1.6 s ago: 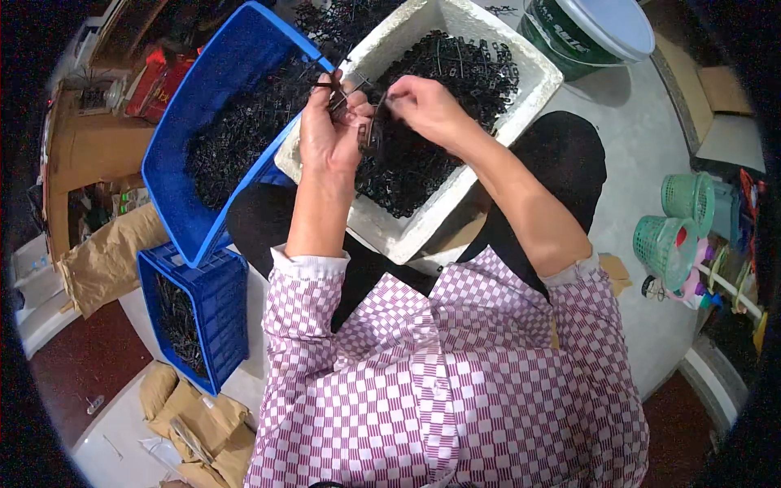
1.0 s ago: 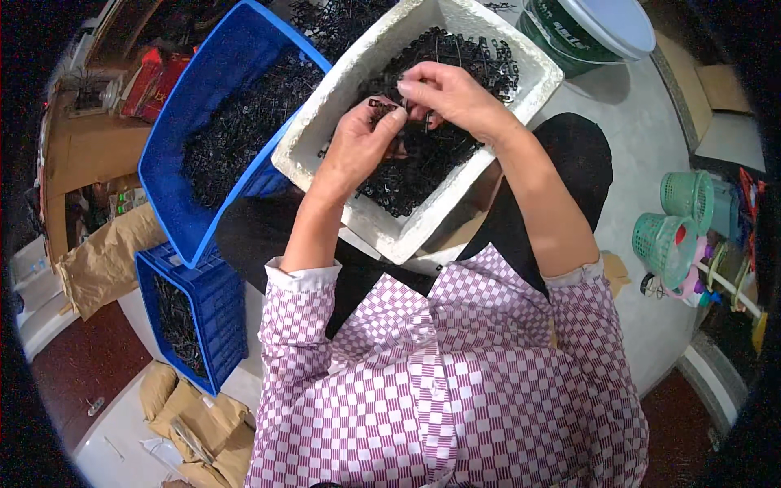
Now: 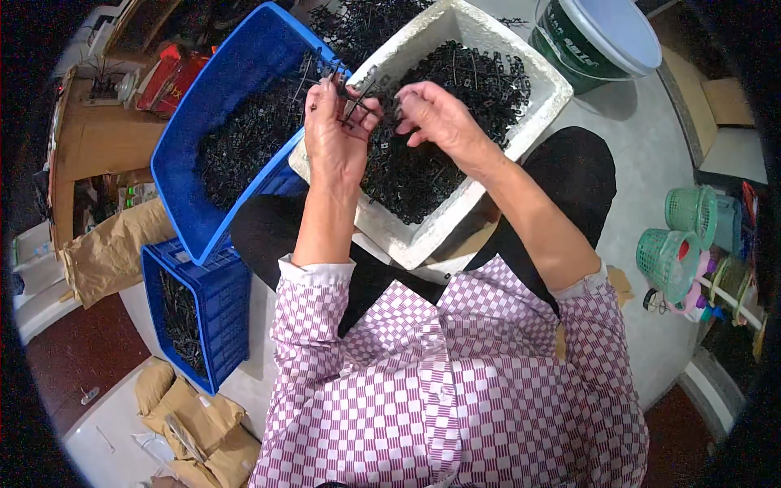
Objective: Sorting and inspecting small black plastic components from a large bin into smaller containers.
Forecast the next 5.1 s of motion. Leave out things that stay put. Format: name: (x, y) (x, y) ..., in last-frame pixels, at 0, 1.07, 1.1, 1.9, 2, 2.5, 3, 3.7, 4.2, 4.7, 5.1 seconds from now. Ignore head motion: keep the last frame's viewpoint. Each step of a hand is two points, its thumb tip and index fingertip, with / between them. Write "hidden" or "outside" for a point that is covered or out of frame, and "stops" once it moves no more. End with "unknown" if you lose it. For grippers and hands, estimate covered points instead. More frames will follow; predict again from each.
black plastic sprue with small clips: (347, 95) (412, 104) (413, 103) (392, 114) (390, 111) (413, 111) (420, 116) (379, 103) (386, 95) (368, 99) (369, 104)
left hand: (324, 84)/(334, 85) (405, 105)/(412, 119) (408, 106)/(414, 121) (393, 115)/(393, 133) (394, 113)/(394, 132) (427, 124)/(420, 144) (433, 124)/(428, 140) (376, 93)/(384, 104) (390, 94)/(392, 103) (361, 84)/(368, 90) (351, 88)/(361, 93)
right hand: (404, 102)/(397, 103) (453, 50)/(415, 75) (449, 50)/(417, 72) (417, 83)/(411, 91) (400, 93)/(397, 99) (429, 85)/(437, 84) (430, 76)/(428, 81) (397, 110)/(396, 114) (416, 84)/(424, 82) (400, 125)/(393, 123) (399, 121)/(396, 123)

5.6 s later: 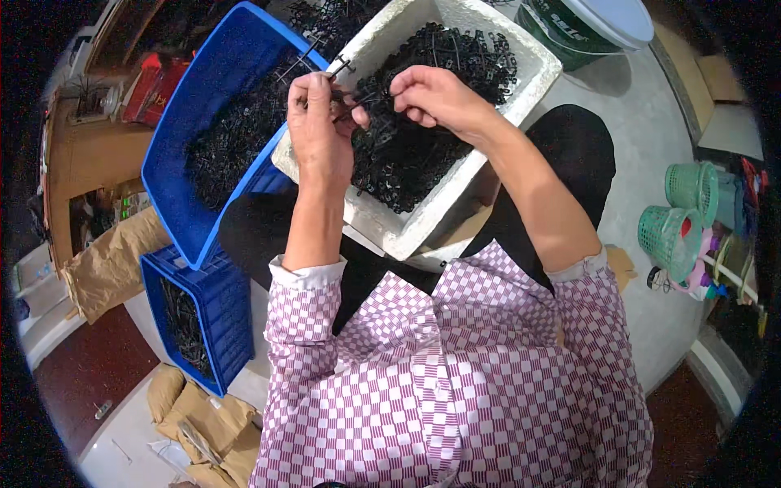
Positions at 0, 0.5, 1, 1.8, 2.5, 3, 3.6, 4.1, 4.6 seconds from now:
black plastic sprue with small clips: (322, 81) (365, 79) (383, 72) (355, 73) hidden hidden hidden hidden hidden
left hand: (315, 75)/(326, 82) (368, 86)/(369, 92) (412, 94)/(406, 96) (368, 83)/(362, 87) (294, 53)/(301, 60) (335, 26)/(341, 32) (396, 146)/(386, 143) (324, 132)/(324, 134) (326, 127)/(336, 121)
right hand: (393, 100)/(397, 101) (377, 101)/(380, 106) (413, 72)/(409, 72) (392, 90)/(389, 96) (377, 155)/(379, 151) (411, 104)/(402, 91) (417, 78)/(416, 68) (413, 103)/(418, 92) (393, 78)/(380, 66)

